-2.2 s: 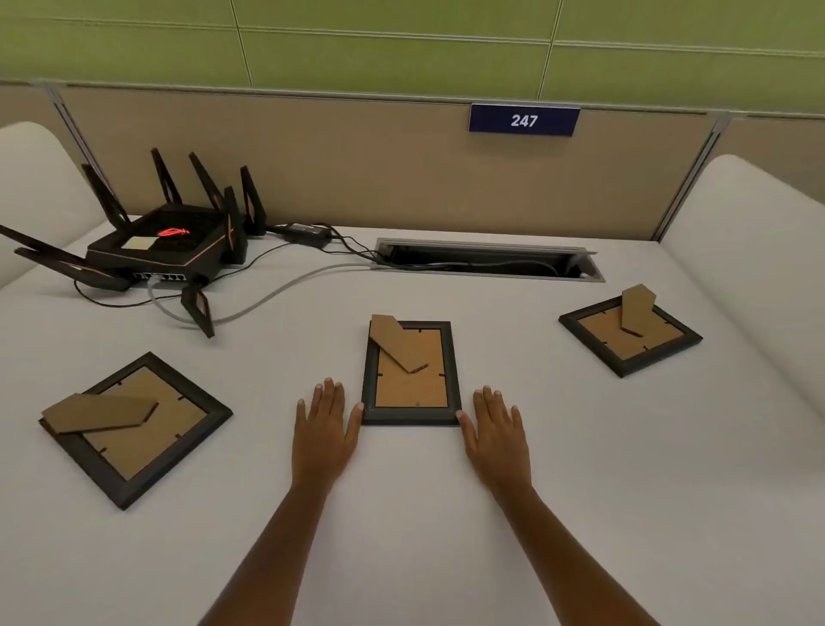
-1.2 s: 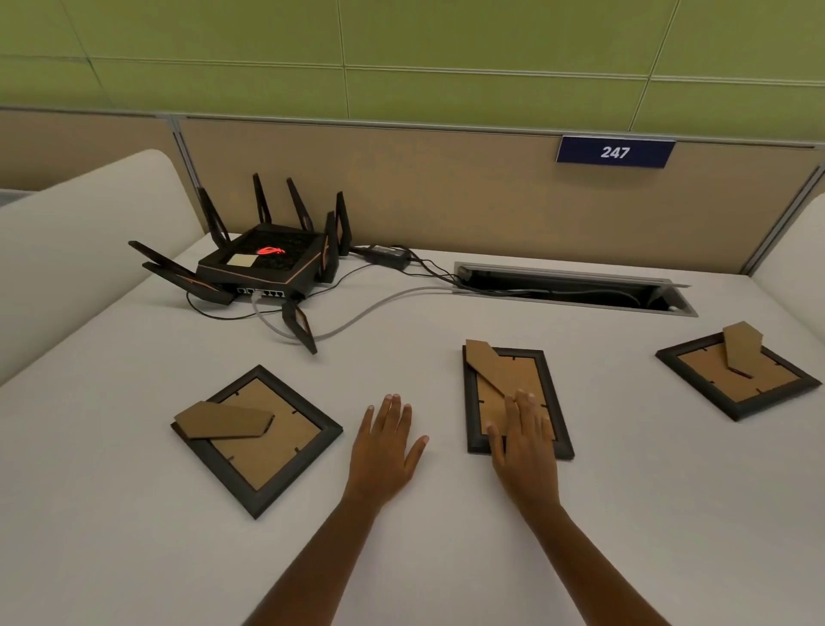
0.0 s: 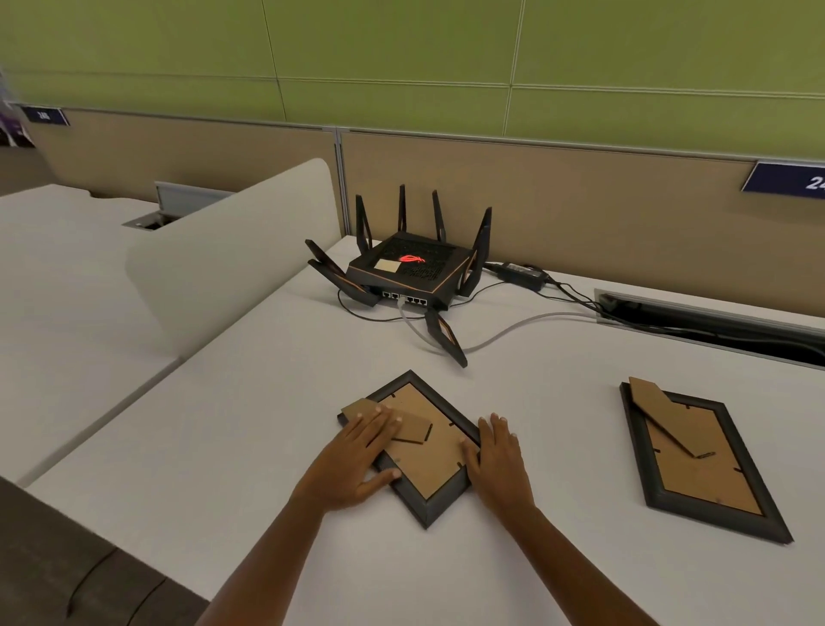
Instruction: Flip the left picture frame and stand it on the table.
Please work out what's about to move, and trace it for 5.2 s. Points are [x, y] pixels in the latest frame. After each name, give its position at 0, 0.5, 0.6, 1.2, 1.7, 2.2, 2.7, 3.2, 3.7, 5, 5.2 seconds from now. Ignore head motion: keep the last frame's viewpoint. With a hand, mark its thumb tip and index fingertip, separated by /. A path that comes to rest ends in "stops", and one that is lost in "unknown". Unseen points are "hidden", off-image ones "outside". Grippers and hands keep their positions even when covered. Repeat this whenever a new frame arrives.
dark wooden picture frame with donut picture: [416, 444] [414, 446] [413, 446] [415, 436] [421, 376] [413, 351] [422, 348] [458, 364] [486, 361] [551, 387] [567, 394]
left hand: [402, 460]/[397, 413] [399, 483]/[398, 411] [397, 480]/[396, 411] [395, 469]/[395, 408] [384, 401]/[376, 376] [379, 362]/[379, 351] [391, 361]/[402, 354] [369, 364]/[410, 376] [407, 361]/[432, 379] [489, 348]/[527, 367] [503, 354]/[543, 375]
right hand: [465, 437]/[481, 413] [470, 435]/[476, 430] [471, 434]/[476, 430] [461, 409]/[468, 396] [473, 330]/[463, 347] [475, 349]/[465, 338] [483, 342]/[477, 340] [509, 371]/[492, 377] [536, 379]/[517, 382] [603, 419]/[583, 404] [617, 431]/[598, 413]

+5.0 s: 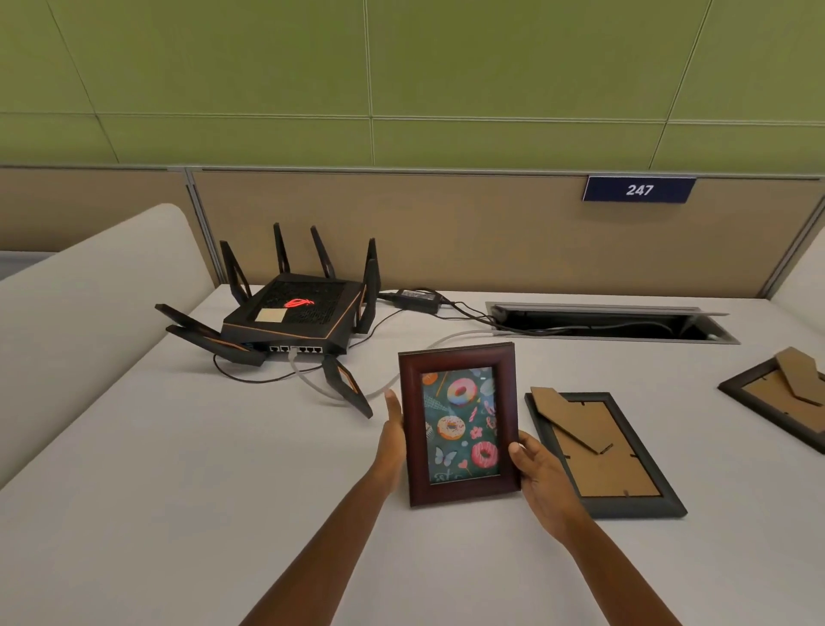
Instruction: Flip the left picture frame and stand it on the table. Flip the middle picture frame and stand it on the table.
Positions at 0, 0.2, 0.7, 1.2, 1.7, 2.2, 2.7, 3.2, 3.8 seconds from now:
dark wooden picture frame with donut picture: [460, 423] [476, 427] stops
dark wooden picture frame with flower picture: [599, 452] [599, 452] [599, 452] [599, 452] [599, 452] [604, 451] [642, 440] [694, 443] [715, 422]
left hand: [392, 394]/[435, 402] [407, 396]/[452, 408] [400, 373]/[384, 355] [656, 437]/[634, 389] [634, 482]/[576, 453] [595, 475]/[569, 469] [611, 461]/[631, 466] [667, 455]/[672, 454] [633, 419]/[681, 455]
right hand: [513, 451]/[493, 431] [528, 460]/[508, 437] [555, 446]/[547, 429] [656, 447]/[647, 430] [660, 489]/[668, 460] [668, 482]/[656, 468] [731, 462]/[697, 447] [743, 454]/[727, 427] [788, 410]/[778, 398]

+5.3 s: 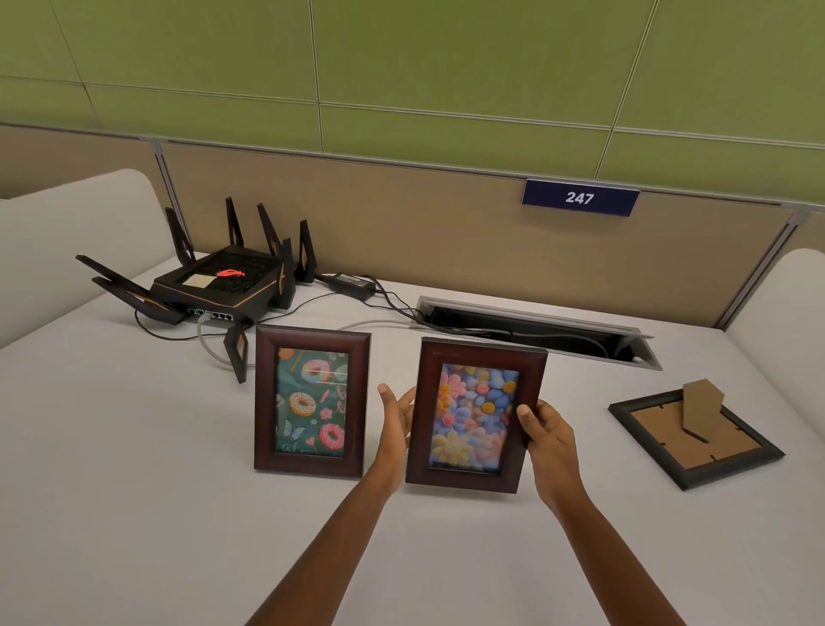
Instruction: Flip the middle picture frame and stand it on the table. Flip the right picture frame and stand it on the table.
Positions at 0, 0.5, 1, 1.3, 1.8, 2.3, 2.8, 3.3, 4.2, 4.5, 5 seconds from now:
dark wooden picture frame with birthday card: [695, 435] [695, 435] [695, 435] [695, 435] [695, 435] [695, 435] [695, 435] [697, 434] [686, 434] [693, 435] [729, 440]
left hand: [387, 389]/[426, 384] [379, 394]/[413, 387] [399, 395]/[393, 378] [449, 425]/[408, 378] [573, 480]/[558, 448] [614, 477]/[579, 430] [642, 438]/[606, 406] [635, 417]/[610, 395] [640, 428]/[623, 423] [653, 422]/[648, 423] [681, 397]/[687, 406]
right hand: [522, 405]/[510, 400] [503, 403]/[493, 401] [506, 414]/[506, 404] [520, 438]/[522, 425] [593, 475]/[597, 462] [671, 493]/[702, 471] [669, 475]/[720, 455] [712, 478]/[724, 457] [688, 476]/[712, 456] [711, 491]/[739, 462] [788, 482]/[783, 461]

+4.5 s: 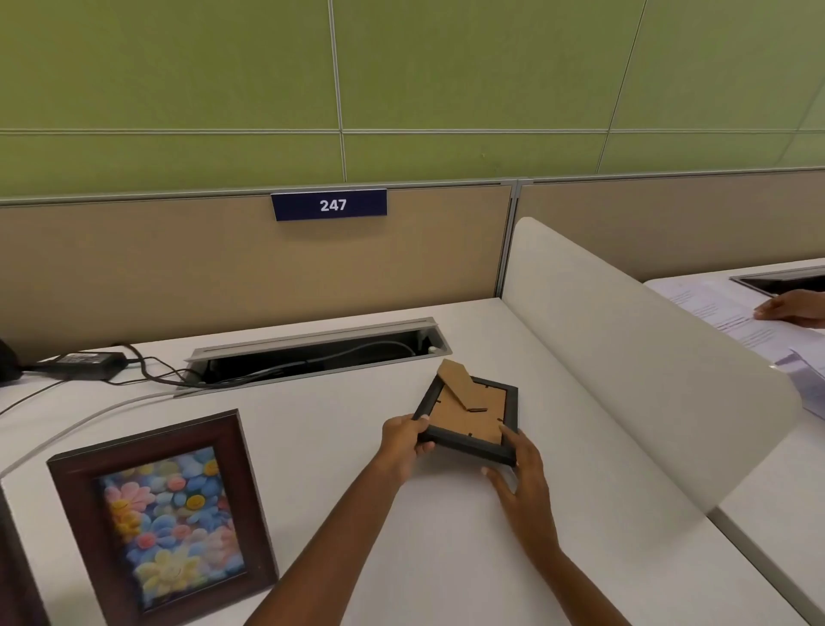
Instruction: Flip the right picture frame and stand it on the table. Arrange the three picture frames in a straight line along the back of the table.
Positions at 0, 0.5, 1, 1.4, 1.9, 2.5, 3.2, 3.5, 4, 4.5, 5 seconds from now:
dark wooden picture frame with birthday card: [468, 416] [476, 422] [455, 411] [418, 444] [398, 445] [392, 451] stops
left hand: [428, 420]/[429, 420] [421, 398]/[425, 407] [347, 405]/[399, 450] [321, 428]/[372, 439] [316, 435]/[365, 431] [315, 443]/[365, 439] [344, 499]/[336, 484] [352, 538]/[326, 499] [343, 601]/[337, 530] [205, 531]/[225, 466] outside
right hand: [485, 469]/[502, 429] [525, 443]/[517, 425] [500, 421]/[496, 410] [460, 441]/[450, 425] [437, 440]/[430, 424] [433, 443]/[424, 430] [448, 515]/[468, 479] [451, 533]/[474, 493] [427, 529]/[453, 483] [267, 485]/[320, 429] outside/[11, 420]

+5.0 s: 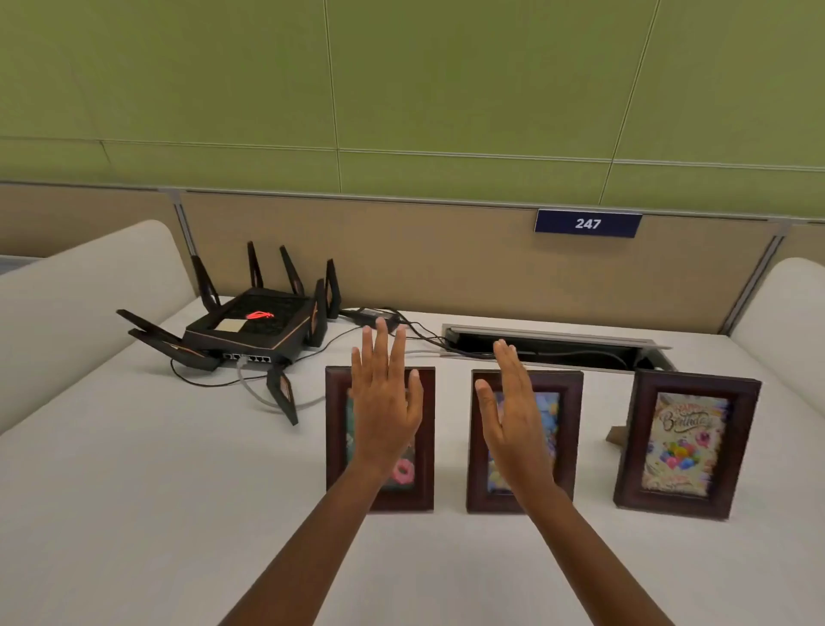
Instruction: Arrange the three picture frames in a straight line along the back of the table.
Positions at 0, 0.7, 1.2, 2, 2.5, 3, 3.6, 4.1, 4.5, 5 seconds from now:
dark wooden picture frame with donut picture: [380, 439] [381, 438] [383, 437] [302, 400] [214, 381] [160, 374] [146, 371] stops
left hand: [410, 367]/[394, 324] [349, 416]/[328, 382] [326, 402]/[367, 410] [242, 372]/[288, 378] [154, 379]/[204, 379] [99, 371]/[154, 369] [96, 370]/[141, 367] [83, 403]/[114, 396] [126, 442]/[102, 437] [145, 479]/[107, 474]
right hand: [476, 382]/[493, 340] [415, 435]/[429, 417] [406, 438]/[407, 424] [328, 393]/[330, 383] [241, 377]/[241, 367] [184, 369]/[185, 359] [174, 366]/[172, 359] [176, 382]/[197, 368] [208, 425]/[230, 395] [233, 454]/[242, 429]

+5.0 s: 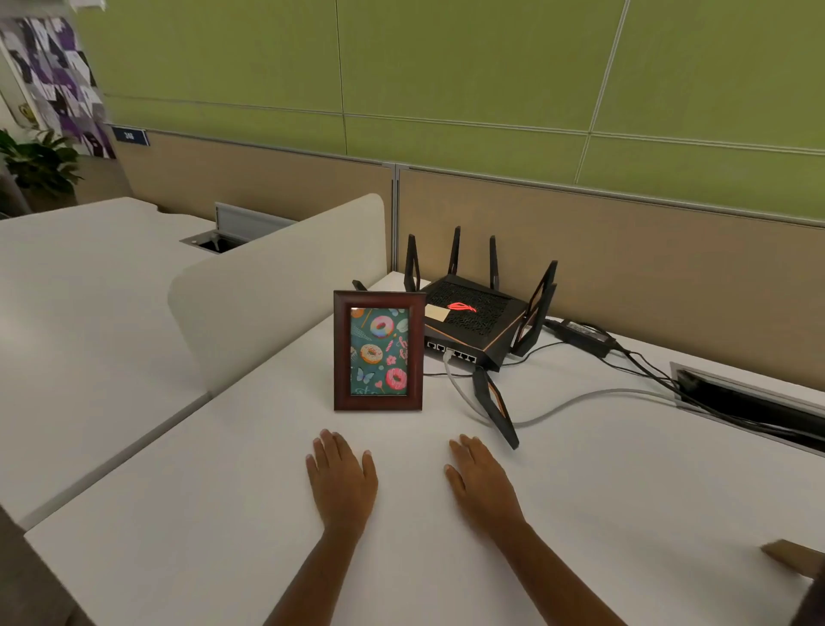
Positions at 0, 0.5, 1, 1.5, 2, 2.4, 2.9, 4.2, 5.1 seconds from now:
dark wooden picture frame with flower picture: [806, 574] [806, 574] [806, 574] [806, 574] outside outside outside [740, 424] [751, 425]
left hand: [364, 457]/[332, 440] [490, 455]/[454, 420] [789, 475]/[729, 413] outside/[819, 515] outside/[824, 545] outside [820, 492]/outside [668, 429]/[657, 415] [680, 519]/[648, 487]
right hand: [449, 462]/[452, 434] [570, 462]/[574, 415] outside outside outside outside outside [763, 406]/[757, 408] outside/[807, 528]

